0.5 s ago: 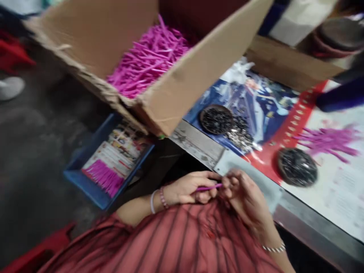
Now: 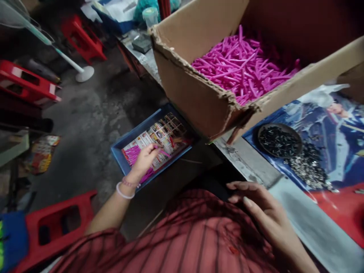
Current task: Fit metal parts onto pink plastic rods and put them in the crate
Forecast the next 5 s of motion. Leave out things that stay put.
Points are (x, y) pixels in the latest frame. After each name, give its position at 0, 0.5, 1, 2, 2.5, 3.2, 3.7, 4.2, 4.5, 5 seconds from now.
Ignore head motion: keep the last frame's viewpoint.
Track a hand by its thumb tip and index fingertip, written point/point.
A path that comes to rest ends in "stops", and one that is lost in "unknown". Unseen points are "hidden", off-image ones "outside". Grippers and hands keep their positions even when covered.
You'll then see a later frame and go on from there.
pink plastic rod: hidden hidden hidden hidden hidden outside (318, 224) (294, 203) (286, 194) (280, 190)
left hand: (162, 150)/(164, 149) (143, 164)/(146, 162) (156, 161)/(159, 160) outside outside outside/(347, 240) (322, 224)/(314, 228) (299, 205)/(286, 205) (290, 195)/(284, 197) (284, 192)/(276, 192)
right hand: (242, 196)/(234, 187) (218, 197)/(216, 199) (247, 204)/(241, 204) outside outside outside outside/(353, 235) (356, 206)/(345, 203) outside/(351, 189) (331, 192)/(323, 187)

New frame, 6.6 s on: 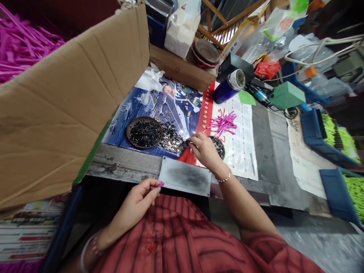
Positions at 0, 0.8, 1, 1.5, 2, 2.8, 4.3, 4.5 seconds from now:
pink plastic rod: (160, 185) (161, 186) (164, 186) (183, 199) (188, 208) hidden (181, 182) (183, 185)
small metal clip: hidden (184, 138) (189, 146) (187, 196) (190, 207) hidden (183, 181) (185, 183)
left hand: (160, 187)/(162, 187) (161, 187)/(163, 186) (162, 187)/(165, 187) (178, 201)/(179, 205) (184, 211)/(181, 212) (182, 212)/(178, 216) (182, 184)/(183, 182) (184, 186)/(185, 184)
right hand: (190, 142)/(186, 142) (186, 140)/(186, 143) (189, 147)/(191, 150) (188, 194)/(192, 195) (193, 206)/(194, 206) (187, 210)/(192, 215) unknown

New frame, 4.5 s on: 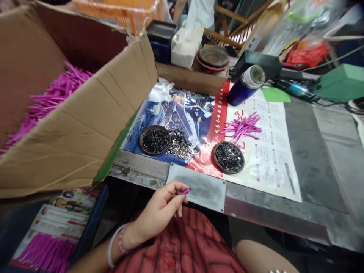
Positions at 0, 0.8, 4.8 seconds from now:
pink plastic rod: (185, 192) (176, 190) (189, 194)
small metal clip: (188, 190) (178, 189) (191, 193)
left hand: (185, 193)/(189, 191) (175, 192)/(179, 189) (194, 197)/(191, 192)

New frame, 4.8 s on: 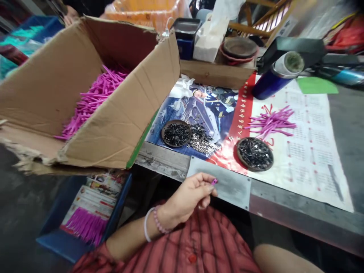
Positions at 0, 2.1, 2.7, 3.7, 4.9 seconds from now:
pink plastic rod: (213, 182) (200, 178) (207, 170) (214, 179) (223, 174)
small metal clip: (216, 181) (202, 176) (209, 166) (219, 167) (224, 172)
left hand: (220, 185)/(215, 182) (205, 179)/(204, 177) (213, 172)/(210, 169) (223, 172)/(220, 168) (224, 181)/(225, 177)

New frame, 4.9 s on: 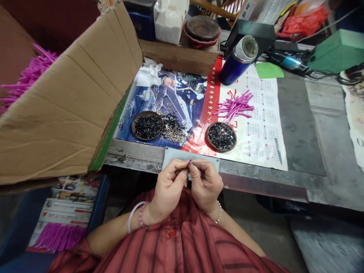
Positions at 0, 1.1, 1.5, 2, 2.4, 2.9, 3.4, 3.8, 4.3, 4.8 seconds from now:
pink plastic rod: (189, 163) (191, 176) (191, 175) (173, 159) (184, 163) (192, 168) (187, 175) (185, 172) hidden hidden
small metal clip: (190, 161) (193, 175) (193, 174) (194, 171) (194, 170) (194, 167) hidden hidden hidden hidden
left hand: (189, 170)/(191, 166) (190, 178)/(192, 175) (185, 177)/(189, 176) (169, 160)/(174, 162) (182, 162)/(188, 165) (186, 171)/(190, 174) (184, 179)/(189, 176) (181, 179)/(185, 174) (186, 179)/(188, 177) (188, 177)/(187, 177)
right hand: (191, 165)/(190, 167) (205, 160)/(196, 175) (201, 161)/(220, 148) (235, 169)/(232, 168) (234, 168)/(229, 169) (210, 176)/(207, 177) (191, 174)/(189, 178) (186, 173)/(183, 179) (189, 171)/(188, 179) (189, 171)/(188, 178)

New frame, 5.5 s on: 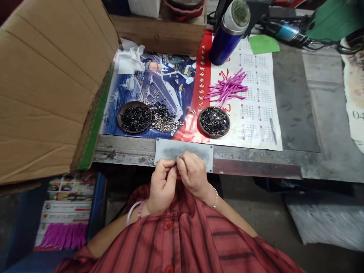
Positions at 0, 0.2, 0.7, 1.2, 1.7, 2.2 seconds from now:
pink plastic rod: hidden (178, 163) (179, 167) (179, 169) (103, 203) hidden
left hand: (176, 167)/(178, 166) (176, 169)/(180, 163) (174, 171)/(179, 167) (174, 176)/(182, 174) (97, 205)/(110, 199) (80, 246)/(83, 247)
right hand: (179, 158)/(182, 171) (193, 154)/(186, 166) (184, 162)/(186, 169) (182, 165)/(183, 166) (129, 186)/(134, 185) (112, 195)/(125, 195)

